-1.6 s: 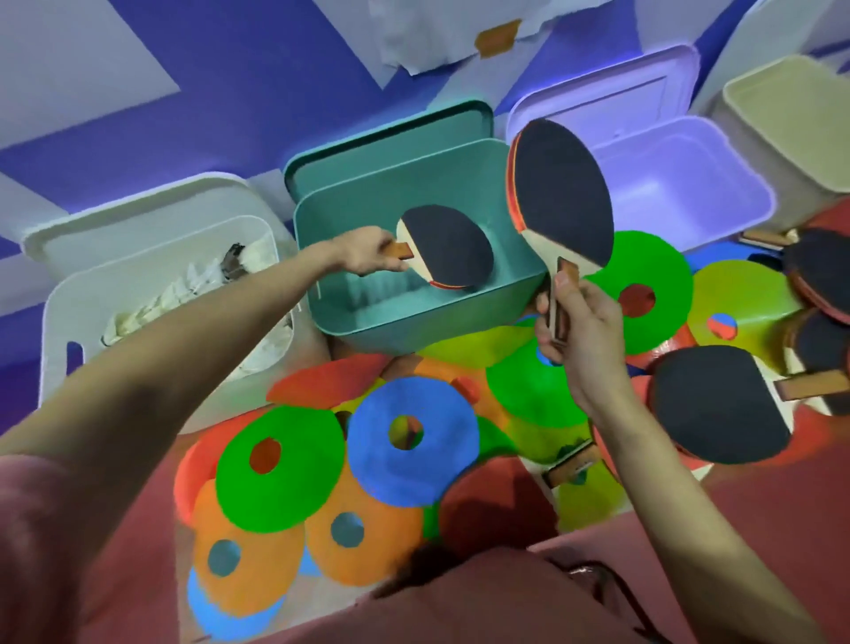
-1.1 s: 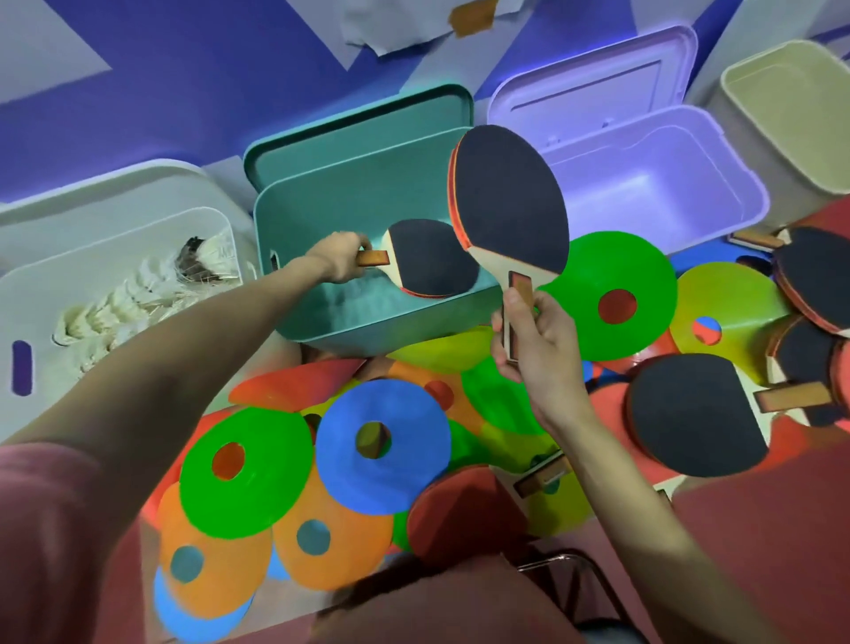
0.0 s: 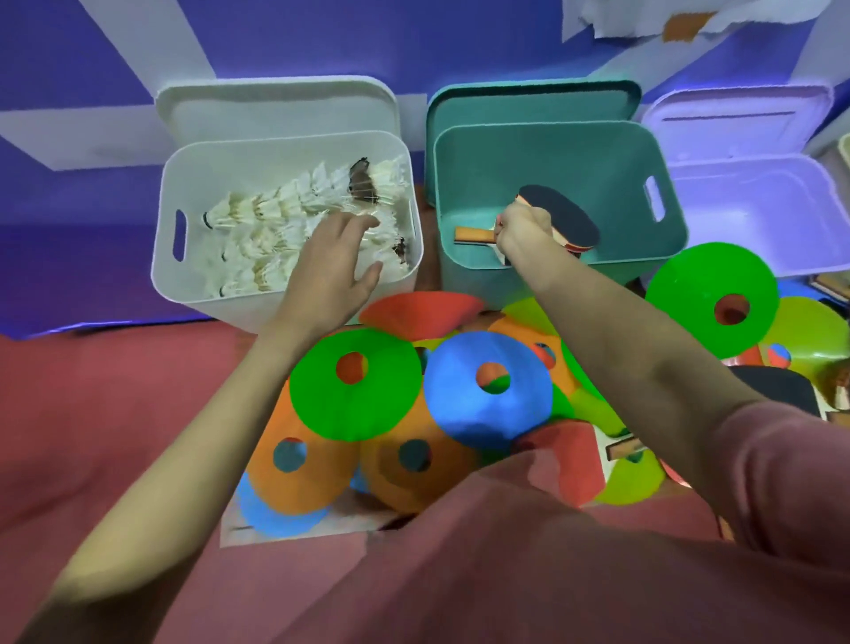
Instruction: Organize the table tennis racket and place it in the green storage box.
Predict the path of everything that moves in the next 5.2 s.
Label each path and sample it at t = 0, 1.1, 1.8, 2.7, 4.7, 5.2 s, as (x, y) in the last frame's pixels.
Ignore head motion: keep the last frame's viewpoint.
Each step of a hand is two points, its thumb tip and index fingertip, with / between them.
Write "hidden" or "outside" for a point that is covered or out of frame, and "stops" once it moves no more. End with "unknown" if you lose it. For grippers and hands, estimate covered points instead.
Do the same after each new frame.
black-faced table tennis racket: (554, 219) (548, 241) stops
red-faced table tennis racket: (564, 458) (564, 458) (569, 464) outside (737, 170) (729, 191)
black-faced table tennis racket: (777, 392) (777, 392) (777, 392) (796, 422) hidden hidden
left hand: (375, 266)/(370, 228) (505, 365)/(512, 348) (529, 391)/(530, 373) (827, 435)/(817, 420) unknown
right hand: (508, 211)/(513, 203) (687, 425)/(692, 402) (643, 443)/(641, 440) outside (734, 253)/(740, 259) (724, 264)/(736, 271)

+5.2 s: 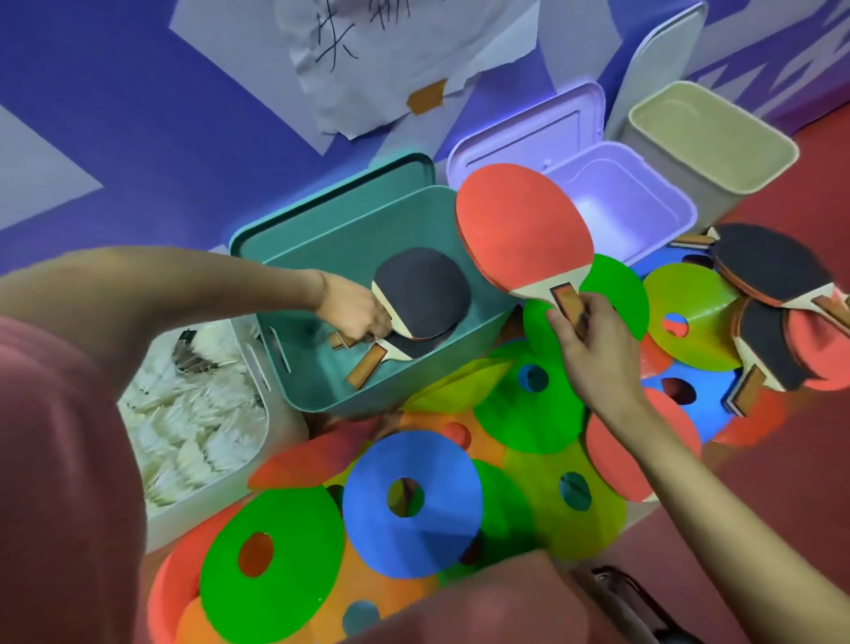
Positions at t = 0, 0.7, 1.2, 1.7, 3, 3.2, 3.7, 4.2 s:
red-faced table tennis racket: (526, 235) (432, 274) (418, 298) (414, 307) (457, 308) stops
red-faced table tennis racket: (641, 445) (641, 445) (641, 445) (641, 445) (635, 441) (664, 444) (734, 372) (732, 355)
right hand: (550, 310)/(568, 307) (436, 309)/(450, 327) (371, 330)/(363, 325) (372, 329)/(372, 321) (697, 532)/(706, 526) (728, 522)/(748, 532) (779, 474)/(790, 486) (849, 335)/outside

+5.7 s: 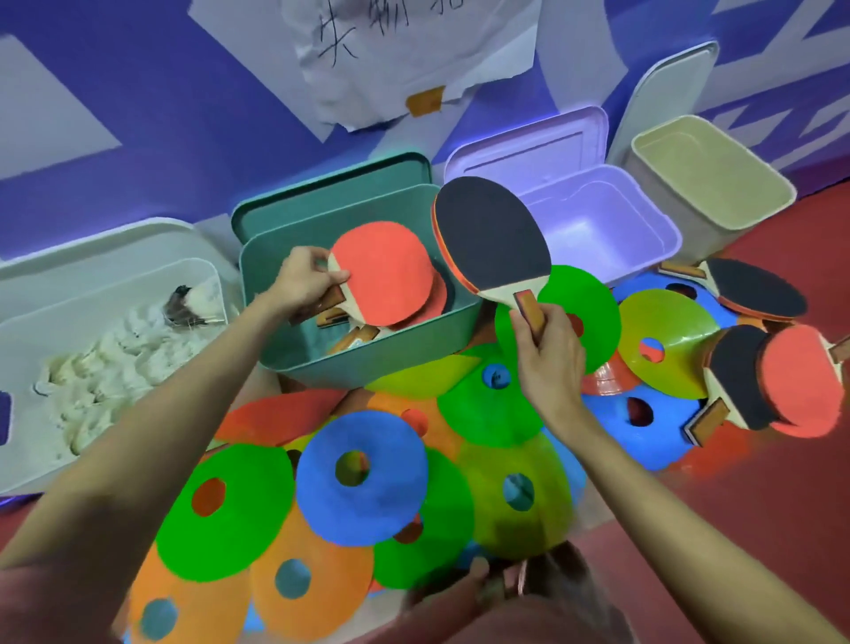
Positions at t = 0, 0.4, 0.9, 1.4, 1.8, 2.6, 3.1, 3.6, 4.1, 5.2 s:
red-faced table tennis racket: (381, 275) (392, 280) (364, 296) (364, 296) hidden hidden hidden hidden hidden hidden
black-faced table tennis racket: (493, 242) (478, 248) (405, 262) (395, 269) (389, 279) (423, 286) stops
black-faced table tennis racket: (737, 376) (737, 376) (737, 376) (737, 376) (737, 376) (737, 376) (742, 374) (762, 372) (751, 348) (374, 253)
red-faced table tennis racket: (801, 374) (801, 374) (801, 374) (801, 374) (801, 374) (801, 374) (786, 372) (763, 373) (771, 327) (504, 228)
left hand: (350, 273)/(343, 270) (366, 278)/(363, 279) (285, 269)/(287, 256) (263, 288)/(269, 274) (269, 290)/(273, 274) (613, 395)/(609, 366) (726, 426)/(699, 396) (731, 416)/(708, 397) (696, 419)/(685, 393) (335, 294)/(314, 290)
right hand: (519, 309)/(528, 316) (492, 310)/(505, 318) (407, 284)/(416, 289) (375, 318)/(372, 323) (383, 306)/(397, 304) (769, 435)/(790, 399) outside (836, 372)/(833, 352) outside/(846, 360) (538, 299)/(556, 302)

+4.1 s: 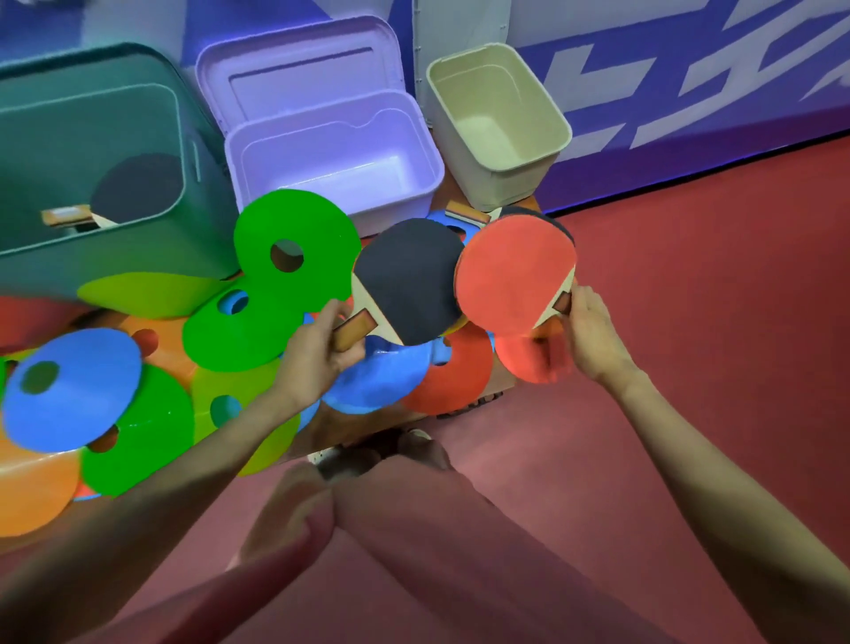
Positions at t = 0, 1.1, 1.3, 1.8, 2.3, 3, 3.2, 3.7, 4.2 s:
black-faced table tennis racket: (409, 281) outside (49, 162) (76, 178) (18, 176) hidden hidden hidden hidden
red-faced table tennis racket: (518, 275) (194, 136) (172, 139) (91, 139) (114, 167) (137, 189) stops
black-faced table tennis racket: (525, 214) (525, 214) (525, 214) (525, 214) (525, 214) (525, 214) (525, 214) (525, 214) (530, 234)
left hand: (358, 349)/(353, 324) outside (47, 200)/(31, 187) (59, 210)/(59, 188) (7, 193)/(9, 177) (24, 199)/(12, 162) (119, 211)/(104, 157) (371, 262)/(379, 217) (460, 231)/(463, 210)
right hand: (567, 317)/(560, 309) (200, 213)/(215, 217) (172, 204)/(192, 209) (74, 197)/(49, 193) (48, 199)/(30, 191) (109, 190)/(110, 113) (243, 232)/(262, 163) (502, 300)/(537, 255) (558, 253)/(575, 234)

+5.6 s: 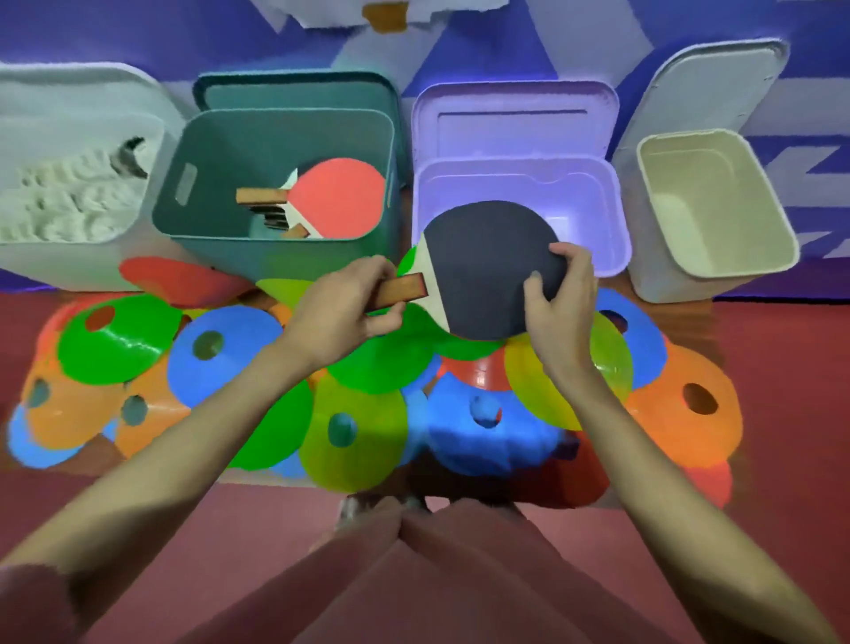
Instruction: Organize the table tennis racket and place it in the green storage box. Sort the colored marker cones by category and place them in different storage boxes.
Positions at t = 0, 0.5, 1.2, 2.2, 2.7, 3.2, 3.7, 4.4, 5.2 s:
black-faced table tennis racket: (485, 270) (323, 154) (329, 191) (342, 190) stops
red marker cone: (186, 281) (186, 281) (186, 281) (151, 288) (64, 339) outside outside hidden hidden
green marker cone: (118, 337) (118, 337) (118, 337) (118, 337) (117, 333) (116, 329) (69, 281) (141, 352) (143, 333)
yellow-green marker cone: (284, 291) (284, 291) (284, 291) (284, 291) (284, 291) (284, 291) (284, 291) (284, 291) (230, 288)
left hand: (401, 312)/(391, 287) (220, 160)/(223, 142) (240, 171)/(245, 162) (92, 357)/(88, 345) outside/(15, 320) outside outside (41, 327)/(72, 324) (63, 307)/(92, 299)
right hand: (536, 277)/(550, 252) (335, 171)/(362, 139) (323, 204)/(334, 169) (174, 283)/(178, 281) (119, 366)/(96, 357) (111, 376)/(87, 325) (47, 298)/(63, 255) (169, 325)/(201, 329) (245, 291)/(248, 289)

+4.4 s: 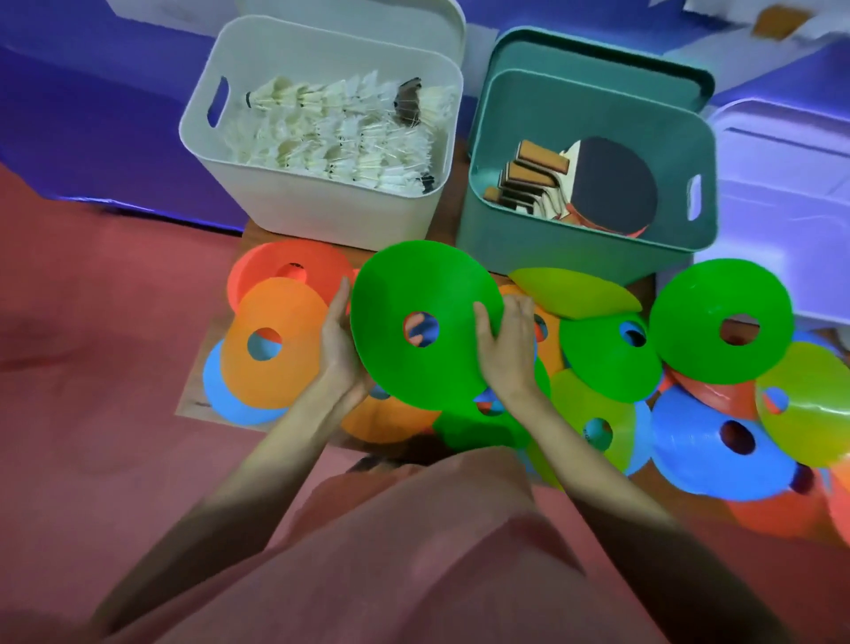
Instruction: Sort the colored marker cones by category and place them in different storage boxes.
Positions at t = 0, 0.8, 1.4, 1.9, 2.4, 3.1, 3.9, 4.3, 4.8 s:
green marker cone: (425, 325) (434, 306) (467, 374) (392, 359) (341, 358) (381, 383) hidden hidden hidden
yellow-green marker cone: (575, 292) (562, 278) (447, 306) (391, 286) (328, 280) (358, 313) hidden hidden hidden
blue marker cone: (479, 344) (479, 344) (479, 344) (479, 344) (475, 328) (418, 275) (173, 424) (155, 448) (147, 445)
left hand: (356, 284)/(404, 288) (380, 265)/(417, 263) (374, 267)/(428, 277) (331, 267)/(359, 257) (257, 268)/(285, 250) (303, 284)/(342, 276) (60, 464)/(88, 431) (37, 504)/(67, 469) (32, 495)/(61, 459)
right hand: (478, 304)/(491, 312) (600, 288)/(600, 286) (501, 353)/(486, 352) (503, 335)/(504, 299) (460, 400)/(488, 311) (450, 276)/(453, 310) (287, 319)/(301, 310) (296, 330)/(320, 273) (269, 333)/(333, 291)

